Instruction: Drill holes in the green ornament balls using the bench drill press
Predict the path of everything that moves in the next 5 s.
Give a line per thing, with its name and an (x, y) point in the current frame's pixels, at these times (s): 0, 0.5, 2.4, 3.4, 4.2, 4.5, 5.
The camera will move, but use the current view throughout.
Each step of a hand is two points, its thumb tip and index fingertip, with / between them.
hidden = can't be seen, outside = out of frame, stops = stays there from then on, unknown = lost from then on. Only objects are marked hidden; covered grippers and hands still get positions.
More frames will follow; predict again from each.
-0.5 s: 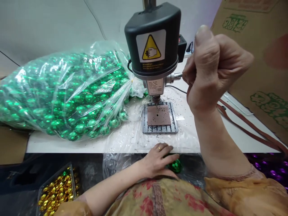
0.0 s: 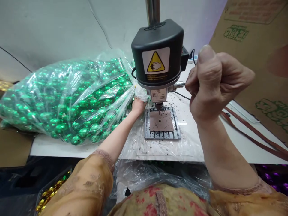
drill press feed lever: (182, 85) (183, 83) (183, 87) (183, 90) (185, 90) (183, 88) (183, 85)
green ornament ball: hidden (141, 106) (161, 118) (161, 118) (177, 171) hidden hidden
left hand: (147, 101)/(145, 98) (141, 106)/(140, 102) (165, 124)/(159, 112) (165, 123)/(159, 113) (182, 183)/(181, 165) (158, 136)/(160, 133) (147, 106)/(144, 101)
right hand: (203, 46)/(190, 86) (203, 52)/(190, 88) (201, 76)/(191, 102) (193, 97)/(192, 110) (205, 56)/(194, 88) (207, 54)/(191, 87) (202, 48)/(191, 88)

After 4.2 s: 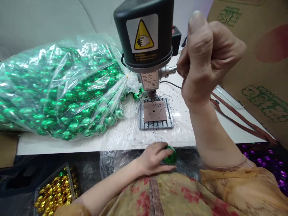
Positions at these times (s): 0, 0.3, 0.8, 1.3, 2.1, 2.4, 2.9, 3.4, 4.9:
drill press feed lever: (174, 69) (172, 67) (173, 64) (175, 65) (176, 63) (176, 66) (174, 71) (174, 76) (172, 62)
green ornament ball: (137, 95) (137, 95) (135, 95) (146, 108) (155, 106) (155, 106) (154, 106) (153, 106) hidden
left hand: (174, 166)/(173, 151) (151, 126)/(153, 123) (140, 98)/(137, 93) (149, 111)/(146, 103) (158, 113)/(152, 102) (158, 112)/(152, 103) (158, 113)/(153, 103) (159, 113)/(153, 103) (144, 91)/(144, 89)

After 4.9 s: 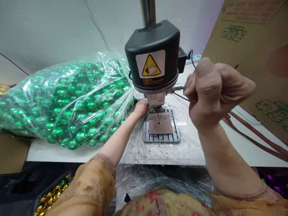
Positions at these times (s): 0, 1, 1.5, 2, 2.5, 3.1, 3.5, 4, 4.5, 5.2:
drill press feed lever: (181, 88) (186, 88) (186, 88) (183, 90) (182, 92) (182, 93) (182, 91) (181, 92) (183, 89) (187, 89)
green ornament ball: hidden (157, 117) (160, 120) (160, 120) (160, 120) (160, 120) (158, 123) hidden hidden hidden
green ornament ball: hidden hidden hidden hidden hidden hidden (137, 113) (137, 113) (139, 107) (158, 119)
left hand: (150, 102)/(150, 100) (159, 120)/(154, 112) (164, 125)/(158, 114) (164, 125)/(159, 114) (164, 125)/(159, 114) (164, 125)/(159, 115) (163, 128)/(155, 119) (159, 140)/(162, 135) (142, 109)/(140, 104) (156, 120)/(154, 112)
right hand: (199, 62)/(191, 96) (203, 61)/(192, 96) (204, 61)/(193, 97) (198, 84)/(190, 109) (193, 94)/(191, 116) (186, 107)/(190, 121) (201, 52)/(191, 94) (204, 55)/(191, 93) (204, 58)/(190, 95) (211, 58)/(189, 93)

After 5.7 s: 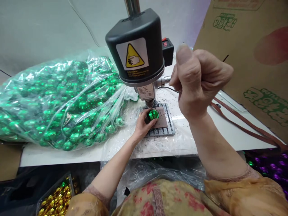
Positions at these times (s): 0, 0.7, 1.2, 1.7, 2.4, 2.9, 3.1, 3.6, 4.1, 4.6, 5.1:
drill press feed lever: (168, 79) (168, 83) (168, 86) (167, 84) (165, 82) (166, 78) (166, 79) (167, 79) (169, 78) stops
green ornament ball: hidden hidden hidden hidden hidden hidden (134, 104) (148, 113) (150, 127) (151, 113) (152, 115)
left hand: (156, 119)/(152, 109) (157, 119)/(152, 110) (157, 118)/(152, 110) (157, 118)/(152, 110) (152, 133)/(154, 128) (139, 98)/(139, 96) (137, 102)/(135, 100) (148, 116)/(144, 107) (152, 128)/(147, 119) (153, 117)/(147, 108) (157, 119)/(151, 110)
right hand: (180, 48)/(172, 83) (178, 82)/(179, 105) (177, 92)/(177, 108) unknown

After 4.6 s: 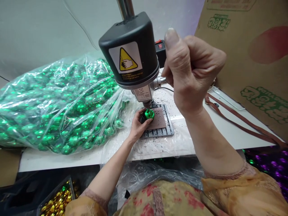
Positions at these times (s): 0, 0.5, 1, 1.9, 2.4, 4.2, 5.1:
drill press feed lever: (163, 80) (163, 80) (161, 81) (164, 86) (165, 88) (157, 82) (158, 82)
green ornament ball: hidden hidden hidden hidden hidden (132, 105) (148, 113)
left hand: (152, 118)/(146, 109) (156, 120)/(149, 111) (157, 121)/(150, 111) (157, 121)/(150, 112) (157, 121)/(150, 112) (137, 105)/(133, 103) (151, 117)/(146, 109)

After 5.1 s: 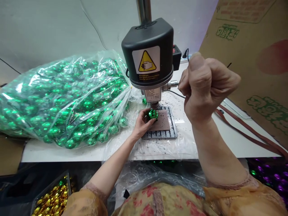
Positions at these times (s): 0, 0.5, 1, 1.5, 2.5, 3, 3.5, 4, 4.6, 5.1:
green ornament ball: (153, 114) (156, 117) (157, 116) (157, 117) (156, 117) (177, 173) hidden hidden hidden hidden
green ornament ball: (145, 101) (145, 101) (145, 101) (145, 101) (145, 101) (145, 101) (144, 103) (142, 113) (152, 116) (157, 116)
left hand: (156, 118)/(151, 109) (159, 121)/(154, 112) (160, 121)/(154, 113) (160, 121)/(154, 113) (160, 121)/(153, 113) (181, 191)/(186, 178) (148, 102)/(146, 98) (140, 110)/(139, 107) (153, 118)/(149, 111) (161, 121)/(155, 112)
right hand: (191, 54)/(184, 90) (191, 54)/(183, 90) (190, 74)/(184, 100) (188, 87)/(185, 109) (188, 70)/(184, 100) (188, 51)/(184, 90) (189, 55)/(182, 90) (190, 53)/(184, 91) (194, 56)/(184, 88) (191, 58)/(181, 90)

